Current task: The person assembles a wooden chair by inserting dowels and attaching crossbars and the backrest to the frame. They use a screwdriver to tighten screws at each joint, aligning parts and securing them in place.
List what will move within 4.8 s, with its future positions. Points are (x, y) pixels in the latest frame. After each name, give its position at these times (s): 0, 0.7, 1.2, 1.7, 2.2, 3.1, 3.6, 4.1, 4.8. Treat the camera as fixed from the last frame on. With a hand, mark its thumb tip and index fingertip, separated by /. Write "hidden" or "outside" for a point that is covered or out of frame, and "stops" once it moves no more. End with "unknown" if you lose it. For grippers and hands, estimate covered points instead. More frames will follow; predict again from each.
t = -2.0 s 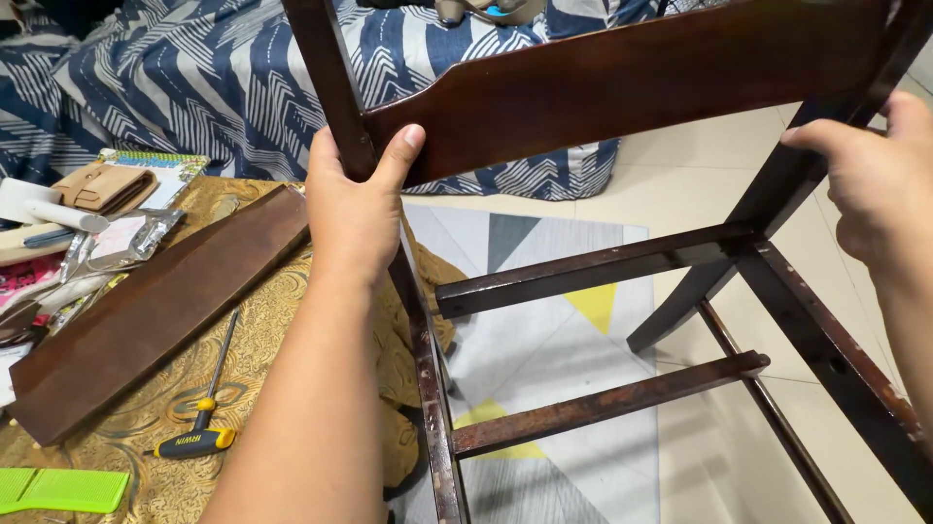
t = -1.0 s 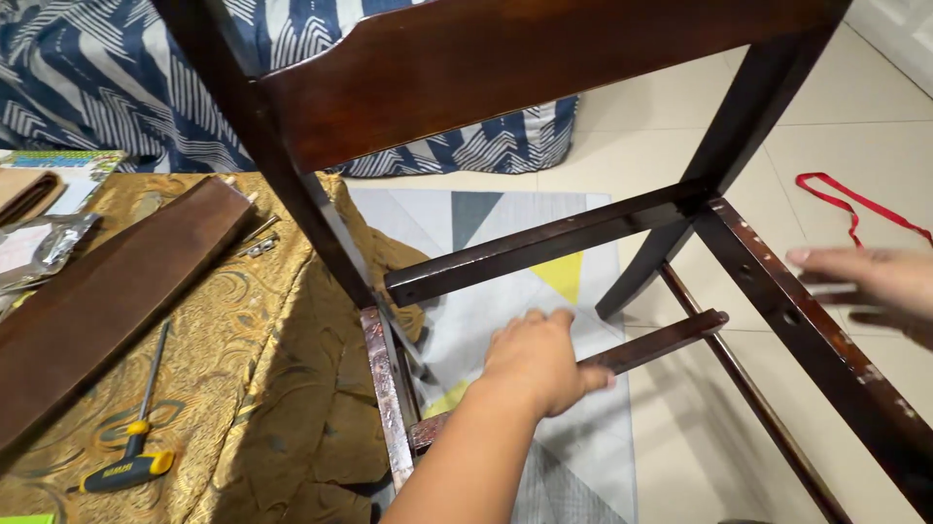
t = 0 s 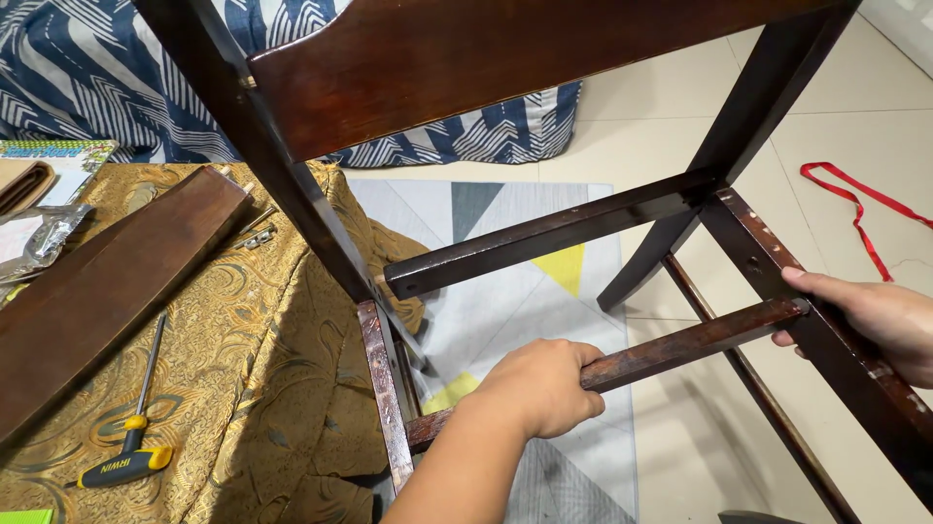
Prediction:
dark wooden chair frame: (554, 233) (555, 234) (545, 229) (541, 231) (541, 231) (545, 229) (546, 228) (549, 226) (534, 227)
left hand: (591, 406)/(601, 384) (589, 408)/(606, 382) (601, 408)/(608, 382) (597, 395)/(602, 359) (593, 352)/(565, 323) (408, 415)/(419, 425) (400, 417)/(419, 426) (397, 416)/(424, 419) (379, 414)/(414, 423)
right hand: (787, 278)/(783, 323) (791, 281)/(792, 329) (780, 273)/(778, 315) (762, 263)/(781, 219) (643, 375)/(629, 343) (657, 387)/(639, 367) (650, 386)/(635, 366) (662, 392)/(643, 374) (655, 389)/(636, 371)

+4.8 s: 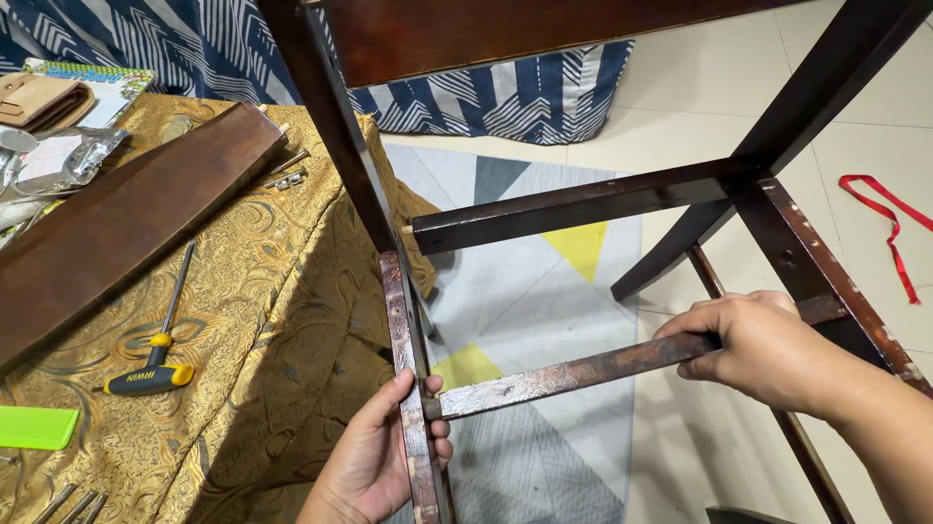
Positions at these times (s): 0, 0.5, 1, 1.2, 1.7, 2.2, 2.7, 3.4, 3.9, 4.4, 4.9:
narrow wooden crossbar: (639, 358) (637, 364) (633, 350) (632, 348) (634, 349) (636, 348) (633, 351) (631, 357) (625, 355) (627, 355) (604, 343)
left hand: (405, 371)/(437, 384) (394, 366)/(444, 391) (382, 336)/(435, 363) (384, 337)/(438, 363) (421, 345)/(434, 371) (441, 367)/(442, 376) (443, 366)/(444, 375) (439, 367)/(447, 376) (440, 370)/(447, 381) (443, 361)/(444, 361) (416, 360)/(416, 357)
right hand: (682, 380)/(664, 361) (685, 383)/(662, 363) (670, 373)/(658, 350) (666, 371)/(656, 348) (670, 373)/(653, 349) (680, 372)/(658, 348) (791, 263)/(866, 233) (812, 300)/(820, 310) (806, 295)/(814, 308) (800, 294)/(813, 306) (774, 285)/(784, 304)

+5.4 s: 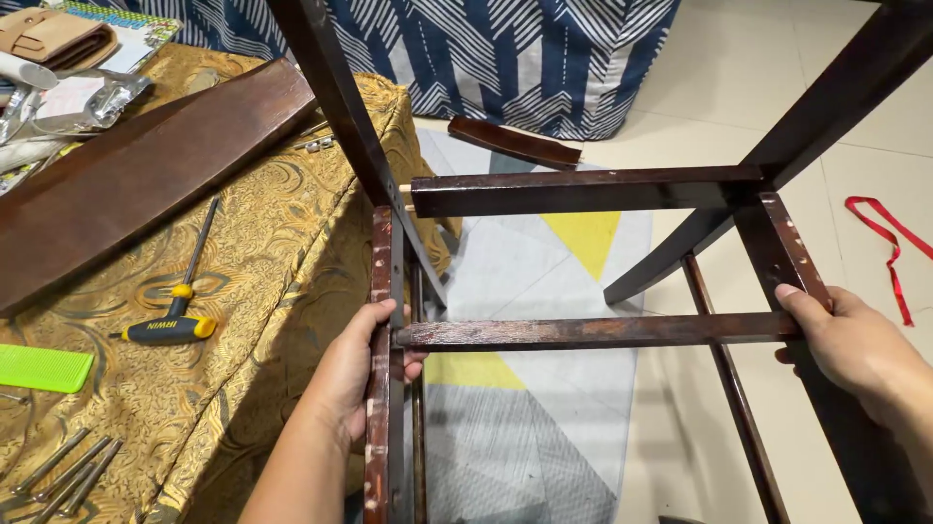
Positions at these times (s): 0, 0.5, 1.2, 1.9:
dark wooden chair frame: (586, 192) (581, 184) (579, 186) (565, 188)
narrow wooden crossbar: (598, 333) (592, 331) (585, 335) (570, 333)
right hand: (782, 289)/(791, 310) (779, 289)/(781, 313) (766, 294)/(769, 319) (745, 271)/(811, 241)

